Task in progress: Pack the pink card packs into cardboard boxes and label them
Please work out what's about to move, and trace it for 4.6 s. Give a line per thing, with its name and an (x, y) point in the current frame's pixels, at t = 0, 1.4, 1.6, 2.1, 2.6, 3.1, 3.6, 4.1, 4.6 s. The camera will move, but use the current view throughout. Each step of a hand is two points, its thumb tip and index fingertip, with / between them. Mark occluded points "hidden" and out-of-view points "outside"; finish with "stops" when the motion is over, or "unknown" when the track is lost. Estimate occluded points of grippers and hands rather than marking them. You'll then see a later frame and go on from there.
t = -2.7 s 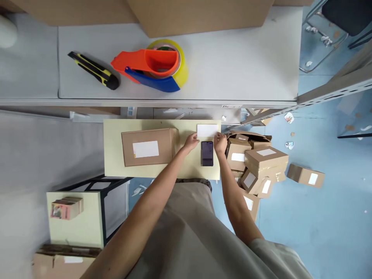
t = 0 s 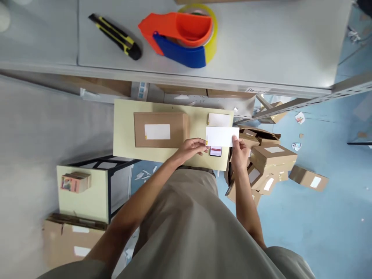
white adhesive label: (222, 136) (83, 162) (85, 160) (84, 157) (104, 158) (129, 155) (144, 155) (137, 153) (140, 142)
left hand: (209, 147)/(208, 146) (84, 169)/(92, 168) (87, 168)/(94, 167) (102, 149)/(105, 149) unknown
right hand: (235, 137)/(234, 145) (88, 167)/(92, 167) (87, 167)/(89, 169) (90, 165)/(95, 168) (104, 163)/(113, 165) (129, 154)/(136, 158) (153, 148)/(156, 149) (143, 156)/(146, 158) (146, 142)/(158, 146)

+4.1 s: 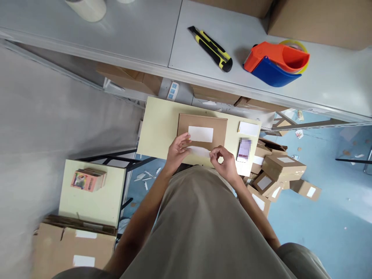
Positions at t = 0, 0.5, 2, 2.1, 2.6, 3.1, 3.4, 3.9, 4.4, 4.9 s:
white adhesive label: (199, 151) (198, 140) (200, 134) (200, 134) (200, 135) (200, 134) (201, 135) (201, 135) (198, 135) (195, 133)
left hand: (193, 149)/(189, 134) (185, 140)/(184, 133) (188, 132)/(188, 126) stops
right hand: (211, 153)/(212, 156) (212, 142)/(214, 146) (213, 135)/(214, 140) (213, 135)/(214, 140) (214, 136)/(214, 140) (214, 137)/(213, 140) (214, 137)/(214, 140) (213, 129)/(212, 132) (203, 127)/(201, 130) (194, 131)/(194, 133)

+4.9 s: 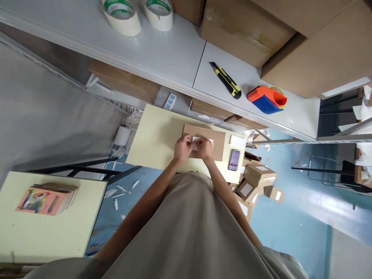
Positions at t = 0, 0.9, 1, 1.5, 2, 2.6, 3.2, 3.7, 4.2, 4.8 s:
brown cardboard box: (203, 143) (203, 143) (203, 143) (202, 145) (207, 170) (244, 205) (275, 226) (267, 212) (273, 216) (269, 249)
white adhesive label: (198, 143) (196, 145) (199, 145) (202, 146) hidden hidden hidden (263, 201) (264, 202) hidden
left hand: (192, 143)/(193, 137) (190, 149)/(192, 137) (188, 147)/(190, 139) (180, 158)/(179, 154) (189, 157)/(186, 159) (227, 192)/(223, 191) (264, 227)/(259, 224) (261, 220)/(259, 214) (256, 214)/(249, 205) (210, 214)/(210, 201)
right hand: (196, 142)/(196, 144) (196, 139)/(198, 143) (201, 143)/(203, 147) (216, 162)/(217, 158) (226, 177)/(223, 179) (258, 208)/(253, 206) (284, 230)/(280, 225) (264, 214)/(270, 212) (264, 203)/(267, 198) (218, 201)/(219, 189)

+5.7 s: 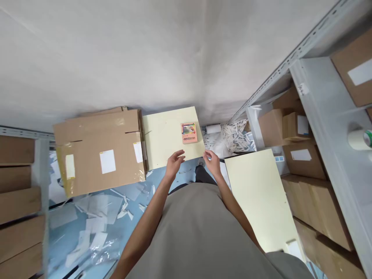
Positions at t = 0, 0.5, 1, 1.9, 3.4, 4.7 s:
card pack with blue front and pink back: hidden hidden hidden hidden (159, 136) (260, 181)
left hand: (184, 156)/(184, 150) (187, 141)/(186, 139) (189, 150)/(187, 144) (188, 143)/(188, 132) (154, 137)/(152, 138) (245, 179)/(243, 172)
right hand: (203, 153)/(203, 151) (194, 138)/(196, 138) (194, 143)/(197, 147) (194, 136)/(195, 135) (185, 135)/(188, 134) (261, 191)/(254, 189)

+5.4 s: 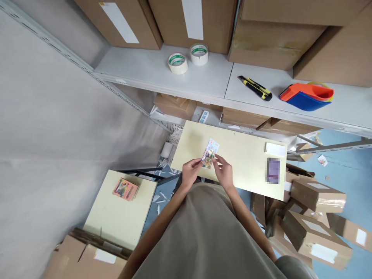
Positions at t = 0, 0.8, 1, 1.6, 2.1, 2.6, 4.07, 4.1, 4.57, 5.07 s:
card pack with blue front and pink back: (210, 153) (216, 153) (211, 152) (207, 153) (207, 153) (207, 154) (193, 154) (191, 154) (193, 147) (191, 134)
left hand: (204, 161)/(204, 160) (207, 158)/(207, 157) (207, 156)/(207, 155) (200, 153)/(200, 150) (195, 153)/(197, 155) (197, 157)/(197, 151) (196, 157)/(196, 159) (195, 157)/(196, 159) (190, 152)/(189, 149) (182, 144)/(185, 139)
right hand: (213, 159)/(212, 155) (222, 155)/(218, 153) (217, 152)/(218, 149) (217, 155)/(213, 152) (219, 154)/(215, 155) (218, 157)/(216, 153) (195, 162)/(194, 164) (193, 162)/(192, 164) (198, 149)/(199, 148) (197, 141)/(200, 138)

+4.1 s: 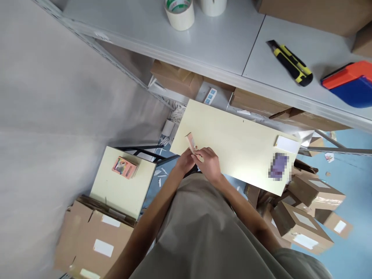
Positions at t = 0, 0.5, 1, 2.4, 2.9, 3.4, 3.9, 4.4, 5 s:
card pack with blue front and pink back: (191, 145) (194, 133) (194, 118) hidden hidden hidden (191, 120) stops
white foam wrapping sheet: hidden (175, 125) (175, 125) (187, 135) (195, 137) (190, 135) (173, 131) (157, 128) (132, 125)
left hand: (195, 147)/(196, 149) (190, 138)/(189, 134) (182, 127)/(186, 121) (184, 141)/(186, 139) (189, 140)/(190, 139) (188, 140)/(188, 137) (172, 135)/(175, 133) (158, 135)/(158, 128) (125, 132)/(127, 124)
right hand: (193, 154)/(191, 156) (199, 135)/(201, 135) (199, 125)/(202, 123) (188, 133)/(189, 133) (195, 134)/(195, 134) unknown

